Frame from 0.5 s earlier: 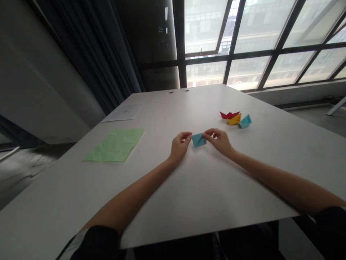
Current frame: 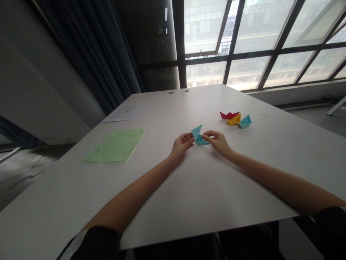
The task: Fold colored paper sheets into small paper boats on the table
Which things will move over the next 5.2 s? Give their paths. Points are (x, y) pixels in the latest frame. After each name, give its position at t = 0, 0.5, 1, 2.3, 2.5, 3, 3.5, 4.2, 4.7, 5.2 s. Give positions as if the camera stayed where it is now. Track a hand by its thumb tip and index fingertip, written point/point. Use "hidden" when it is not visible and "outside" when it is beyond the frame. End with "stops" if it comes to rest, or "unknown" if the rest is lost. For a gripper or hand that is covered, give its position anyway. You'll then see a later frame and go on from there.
light blue paper boat: (199, 136) (195, 142) (200, 145) (198, 145) (193, 140) (198, 141) (199, 146) (199, 146) (199, 147) (235, 124)
left hand: (195, 138)/(193, 135) (196, 139)/(192, 136) (199, 143)/(198, 144) (198, 142)/(195, 144) (194, 137)/(191, 140) (197, 142)/(196, 143) (196, 146)/(196, 144) (200, 151)/(197, 144) (201, 151)/(196, 140) (202, 155)/(195, 143)
right hand: (202, 136)/(202, 137) (198, 141)/(199, 142) (204, 134)/(203, 136) (201, 138)/(200, 138) (198, 141)/(198, 142) (202, 138)/(202, 139) (203, 145)/(202, 145) (201, 150)/(195, 139) (202, 144)/(200, 144) (237, 122)/(235, 122)

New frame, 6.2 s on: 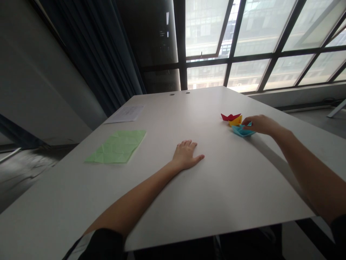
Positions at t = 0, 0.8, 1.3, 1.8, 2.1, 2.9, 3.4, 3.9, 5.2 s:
green square paper sheet: (119, 147) (119, 147) (115, 147) (144, 148) (163, 149) (194, 145) (196, 145) (197, 143) (190, 147)
left hand: (204, 156)/(197, 145) (199, 158)/(196, 146) (141, 140)/(138, 141) unknown

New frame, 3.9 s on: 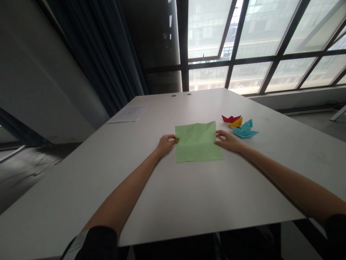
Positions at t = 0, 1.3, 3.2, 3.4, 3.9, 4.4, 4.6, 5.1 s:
green square paper sheet: (197, 142) (191, 145) (194, 148) (197, 144) (196, 144) (193, 143) stops
left hand: (178, 140)/(179, 139) (192, 148)/(187, 138) (172, 128)/(175, 133) (176, 135)/(175, 139) (175, 143)/(173, 143) (176, 139)/(174, 141) (175, 142)/(174, 139) (174, 137)/(175, 136)
right hand: (215, 142)/(213, 135) (194, 148)/(190, 138) (199, 138)/(197, 140) (204, 129)/(204, 131) (210, 130)/(210, 133) (206, 139)/(210, 139) (206, 139)/(208, 135) (208, 138)/(208, 137)

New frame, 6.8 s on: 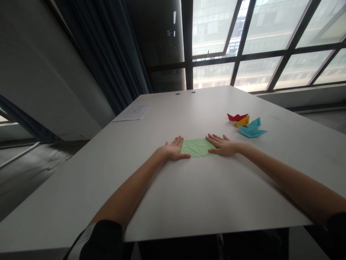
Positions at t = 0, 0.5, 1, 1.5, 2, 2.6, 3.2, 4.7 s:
green square paper sheet: (197, 147) (197, 147) (195, 146) (199, 148) (197, 142) (198, 139) (201, 147) (198, 140)
left hand: (191, 156)/(184, 138) (189, 160)/(185, 139) (184, 154)/(185, 140) (186, 142)/(185, 143) (186, 135)/(185, 133) (181, 132)/(181, 136) (180, 139)/(177, 139) (174, 139)/(175, 138)
right hand: (208, 152)/(206, 137) (207, 156)/(201, 148) (206, 150)/(202, 152) (203, 153)/(202, 154) (203, 145)/(205, 147) (209, 128)/(210, 128) (212, 135)/(214, 136) (219, 136)/(218, 136)

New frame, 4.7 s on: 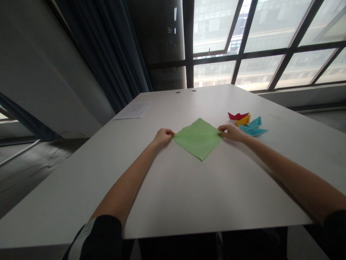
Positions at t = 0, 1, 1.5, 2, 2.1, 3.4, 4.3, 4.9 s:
green square paper sheet: (198, 138) (198, 146) (198, 145) (199, 144) (196, 143) (196, 140) (197, 137) (197, 141)
left hand: (174, 137)/(175, 136) (197, 146)/(193, 138) (197, 147)/(187, 137) (192, 146)/(179, 135) (187, 145)/(176, 134) (178, 129)/(180, 132) (179, 137)/(175, 136) (176, 140)/(175, 135)
right hand: (219, 134)/(218, 135) (200, 150)/(195, 139) (199, 149)/(197, 137) (210, 148)/(212, 132) (212, 147)/(214, 131) (210, 130)/(209, 132) (209, 142)/(213, 140) (213, 139)/(214, 131)

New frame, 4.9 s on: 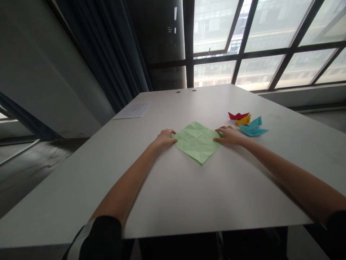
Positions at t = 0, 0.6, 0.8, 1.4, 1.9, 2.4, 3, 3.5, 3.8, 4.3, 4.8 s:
green square paper sheet: (197, 141) (199, 136) (199, 138) (199, 145) (199, 146) (198, 146) (196, 147) (203, 142) (202, 135) (197, 132) (198, 132)
left hand: (177, 140)/(176, 135) (175, 136)/(176, 135) (173, 136)/(176, 135) (184, 137)/(185, 137) (199, 147)/(193, 137) unknown
right hand: (214, 139)/(215, 131) (220, 133)/(218, 131) (221, 132)/(218, 133) (214, 135)/(209, 135) (202, 149)/(198, 137) (208, 153)/(205, 135) (208, 154)/(204, 149) (212, 125)/(212, 128) (218, 121)/(218, 124) (215, 126)/(218, 114) (213, 129)/(211, 124)

